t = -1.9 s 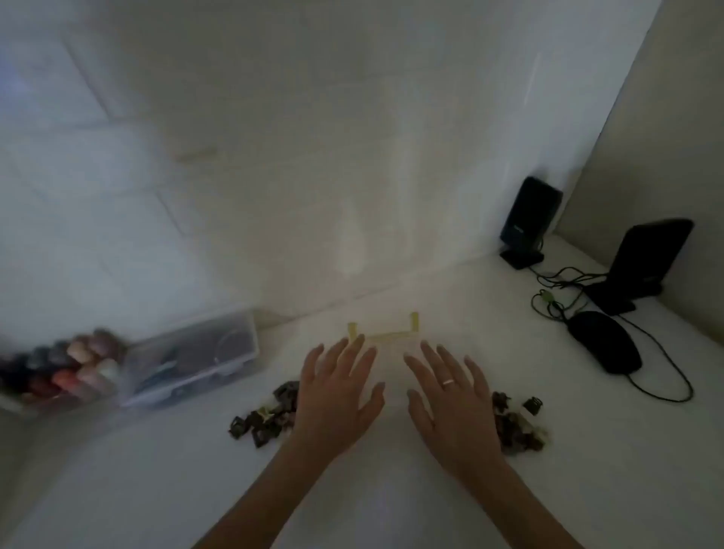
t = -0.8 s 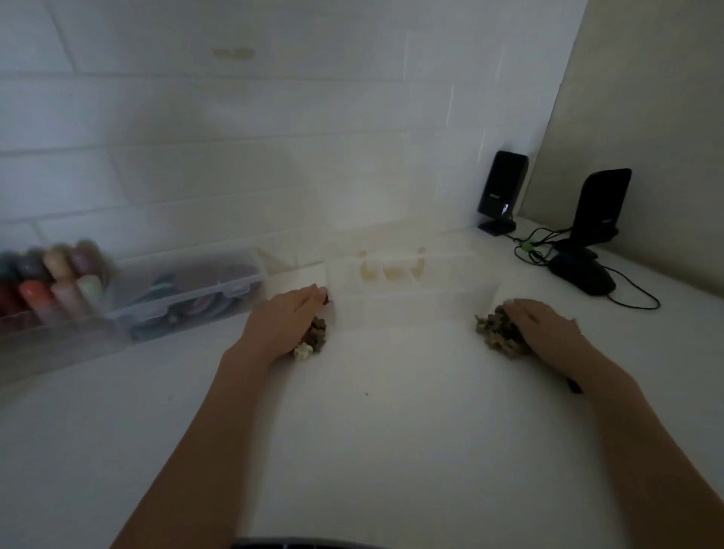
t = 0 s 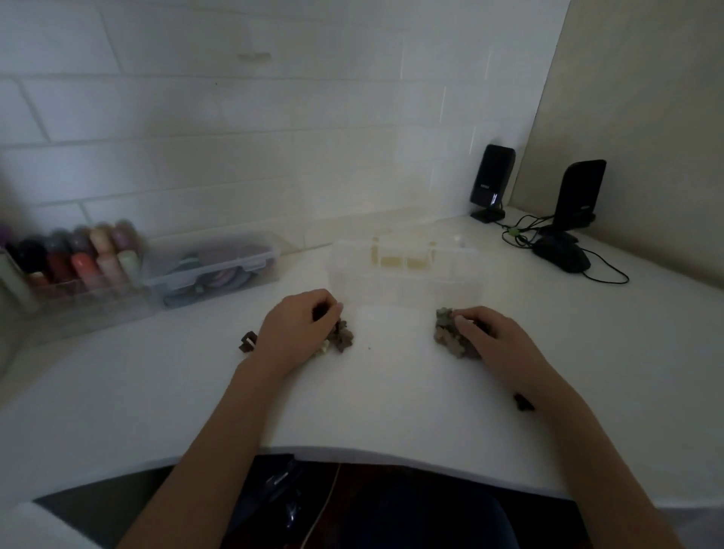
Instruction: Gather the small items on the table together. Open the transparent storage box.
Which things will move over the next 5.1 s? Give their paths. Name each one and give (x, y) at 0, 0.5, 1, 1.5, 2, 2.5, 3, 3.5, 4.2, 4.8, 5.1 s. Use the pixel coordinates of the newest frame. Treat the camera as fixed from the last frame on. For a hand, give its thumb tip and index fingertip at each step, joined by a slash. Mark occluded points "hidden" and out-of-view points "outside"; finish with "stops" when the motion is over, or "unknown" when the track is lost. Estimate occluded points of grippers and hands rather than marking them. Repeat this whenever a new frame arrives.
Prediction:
transparent storage box with yellow handle: (405, 272) (405, 272) (405, 272) (405, 272) (405, 272) (405, 272) (381, 261) (368, 262) (387, 256) (408, 253) (406, 246)
bunch of brown and cream hair clips: (330, 337) (326, 331) (448, 344) hidden hidden hidden hidden hidden hidden hidden hidden
pile of small hair clips: (457, 334) (454, 339) (477, 348) (474, 388) (445, 345) (436, 343) stops
small tan hair clip: hidden hidden hidden hidden hidden hidden hidden hidden hidden (375, 264) (335, 265)
cream rectangular hair clip: hidden hidden hidden hidden (422, 333) (389, 323) stops
left hand: (338, 303)/(335, 315) (315, 309)/(318, 304) (453, 295)/(443, 317) (450, 308)/(446, 303) (399, 289)/(416, 286) (302, 257)/(310, 252) (319, 251)/(308, 245) (293, 243)/(304, 245) (311, 241)/(322, 232) (336, 237)/(356, 239) (339, 243)/(356, 243)
right hand: (457, 317)/(449, 317) (502, 298)/(476, 298) (500, 296)/(477, 292) (467, 307)/(450, 321) (430, 373)/(444, 306) (484, 260)/(491, 255) (459, 259)/(451, 247) (444, 312)/(435, 309) (396, 326)/(383, 308) (390, 287)/(398, 278) (347, 284)/(346, 282)

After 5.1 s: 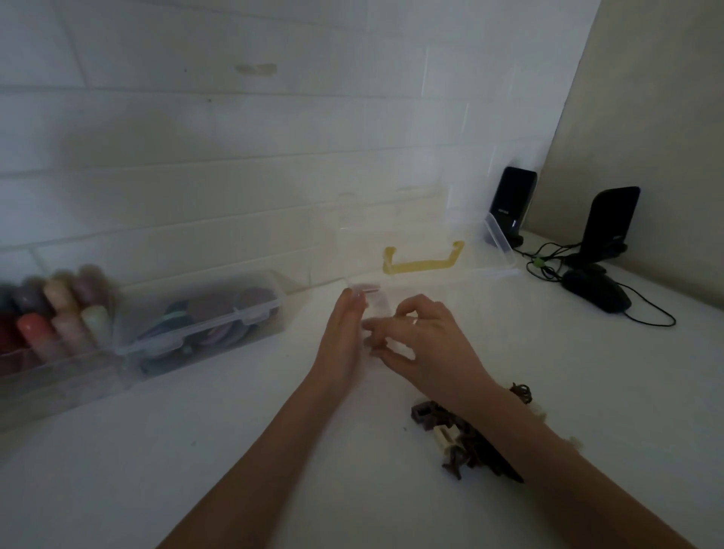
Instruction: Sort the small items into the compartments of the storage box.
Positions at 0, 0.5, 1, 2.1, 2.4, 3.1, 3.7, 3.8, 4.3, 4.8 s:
transparent storage box with yellow handle: (432, 288) (417, 289) (411, 291) (409, 301) (419, 296) (418, 301) (418, 299) (418, 298) (418, 298) (423, 303)
small tan hair clip: (372, 341) (372, 364) stops
small gray-brown hair clip: (432, 378) (432, 378) (406, 362) (388, 362) stops
dark rectangular hair clip: (428, 412) (428, 412) (428, 412) (427, 414) (423, 347) (443, 365) stops
gray-brown rectangular hair clip: (421, 418) (421, 418) (421, 418) (421, 418) (421, 418) (421, 418) (412, 376) (415, 340) (444, 363) (444, 363)
left hand: (360, 293)/(382, 292) (348, 286)/(369, 288) (344, 285)/(365, 290) (343, 312)/(362, 304) (350, 320)/(356, 309) (340, 314)/(360, 296) (340, 323)/(358, 296) (339, 324)/(357, 297) (351, 314)/(363, 294) (352, 310)/(367, 289)
right hand: (374, 347)/(372, 343) (444, 359)/(426, 351) (408, 359)/(399, 358) (426, 404)/(421, 402) (421, 340)/(413, 331) (410, 370)/(424, 376) (396, 383)/(401, 373) (406, 342)/(410, 331) (427, 331)/(431, 328) (456, 419)/(440, 395)

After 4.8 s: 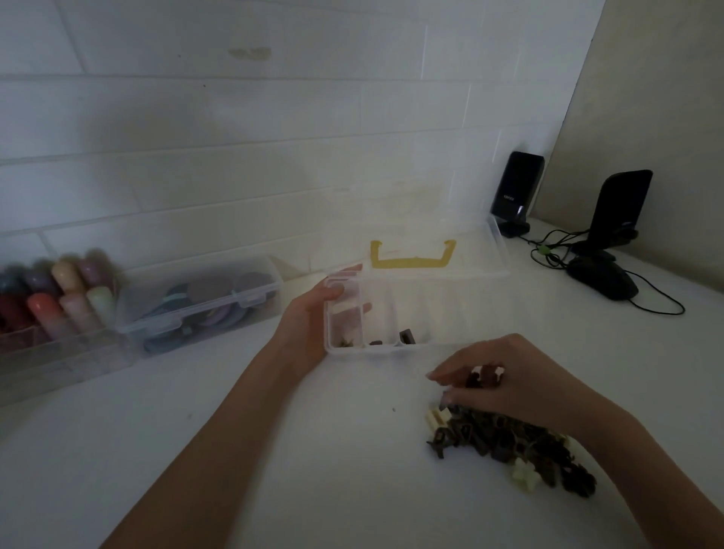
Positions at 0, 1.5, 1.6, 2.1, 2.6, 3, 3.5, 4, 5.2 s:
transparent storage box with yellow handle: (416, 288) (441, 282) (441, 282) (428, 280) (435, 281) (437, 282) (456, 285) stops
small gray hair clip: hidden (443, 393) (443, 393) (445, 393) (442, 396) (461, 343) (430, 346) (395, 348) (395, 348)
dark open-frame hair clip: (439, 444) (439, 444) (439, 444) (439, 444) (439, 444) (439, 444) (439, 444) (439, 444) (434, 349)
left hand: (344, 293)/(361, 273) (370, 307)/(381, 273) (369, 308)/(381, 273) (362, 307)/(373, 270) (360, 312)/(375, 271) (360, 315)/(377, 270) (374, 327)/(393, 273) stops
right hand: (441, 399)/(426, 376) (435, 351)/(435, 357) (432, 357)/(428, 360) (442, 370)/(441, 373) (440, 394)/(439, 387) (459, 351)/(466, 344) (431, 353)/(432, 345) (435, 405)/(425, 386) (444, 351)/(441, 356)

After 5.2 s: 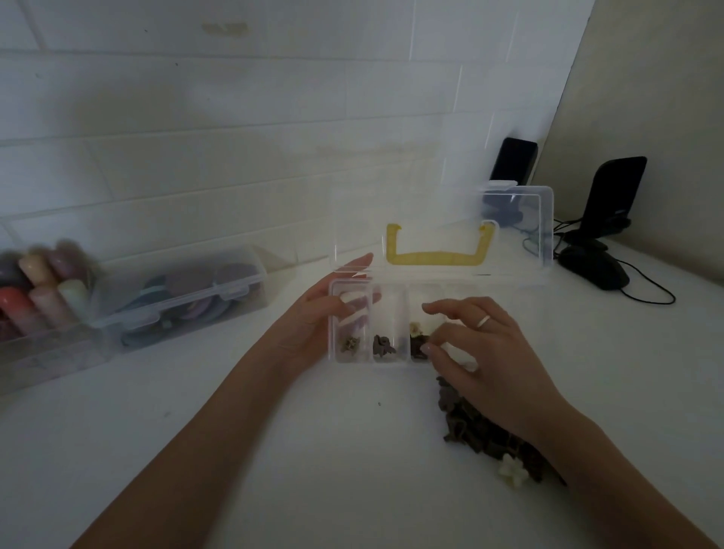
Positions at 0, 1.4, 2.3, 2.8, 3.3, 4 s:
dark open-frame hair clip: (421, 342) (418, 314) stops
small brown hair clip: hidden (433, 384) (424, 327) (415, 336) hidden hidden
small gray hair clip: hidden hidden (451, 376) (451, 376) (444, 379) (383, 336)
right hand: (429, 344)/(428, 349) (441, 388)/(431, 382) (431, 323)/(425, 317) (464, 372)/(445, 358) (446, 370)/(425, 367) (397, 337)/(386, 330)

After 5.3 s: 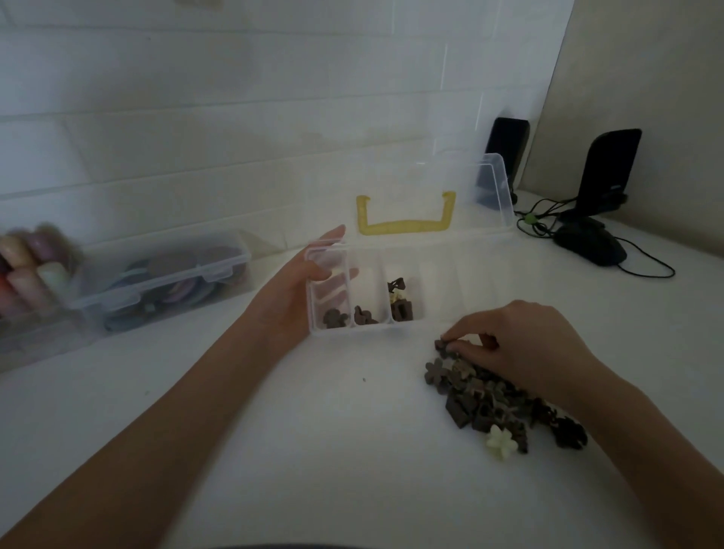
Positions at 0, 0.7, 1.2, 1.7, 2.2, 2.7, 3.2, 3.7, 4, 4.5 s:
transparent storage box with yellow handle: (412, 247) (414, 241) (421, 245) (428, 246) stops
small brown flower hair clip: (443, 346) (327, 300) (343, 307) stops
gray-brown flower hair clip: (438, 371) (438, 371) (435, 371) (420, 344) (339, 284) (352, 292) (352, 292) hidden hidden hidden
dark brown flower hair clip: hidden hidden hidden hidden hidden (449, 381) (446, 386) (356, 288) (347, 293) (343, 288)
left hand: (333, 280)/(349, 232) (331, 261)/(348, 235) (352, 268)/(358, 234) (357, 264)/(368, 238) (345, 250)/(358, 243) (356, 262)/(365, 240) (359, 267)/(367, 239) (346, 252)/(364, 243) (353, 257)/(374, 256) (356, 264)/(368, 240)
right hand: (440, 335)/(429, 329) (326, 293)/(328, 289) (433, 375)/(410, 347) (424, 341)/(411, 336) (357, 303)/(351, 286) (465, 349)/(451, 345) (440, 382)/(421, 379) (364, 294)/(369, 290) (344, 291)/(360, 290) (462, 364)/(444, 364)

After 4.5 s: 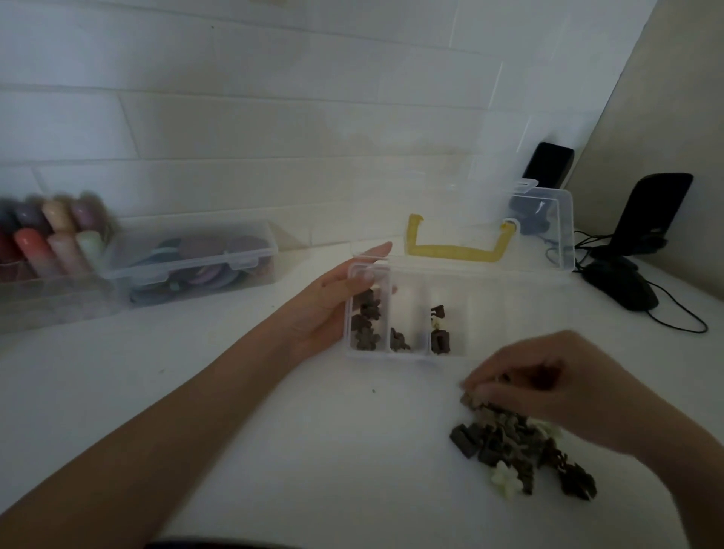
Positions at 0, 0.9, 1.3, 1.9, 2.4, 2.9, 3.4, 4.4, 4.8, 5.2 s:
gray-brown hair clip: (471, 398) (483, 378) (415, 335) (366, 299) (366, 299) (366, 299) (366, 299) hidden hidden hidden
gray star hair clip: hidden hidden hidden hidden (510, 384) (492, 377) (467, 343) (364, 299) stops
small dark brown claw clip: hidden hidden hidden (513, 378) (513, 378) (513, 378) (513, 378) (506, 371) (510, 373) (487, 371)
left hand: (384, 279)/(396, 253) (382, 284)/(393, 251) (373, 265)/(392, 249) (373, 267)/(394, 250) (374, 270)/(394, 252) (377, 278)/(394, 250) (377, 279)/(398, 253) (368, 264)/(393, 251) (377, 276)/(390, 246) (380, 277)/(392, 246)
right hand: (481, 400)/(461, 395) (485, 373)/(475, 374) (419, 343)/(423, 336) (443, 339)/(427, 332) (516, 378)/(499, 366) (495, 384)/(485, 375) (479, 357)/(478, 339) (511, 364)/(503, 366) (512, 376)/(491, 345) (484, 387)/(475, 368)

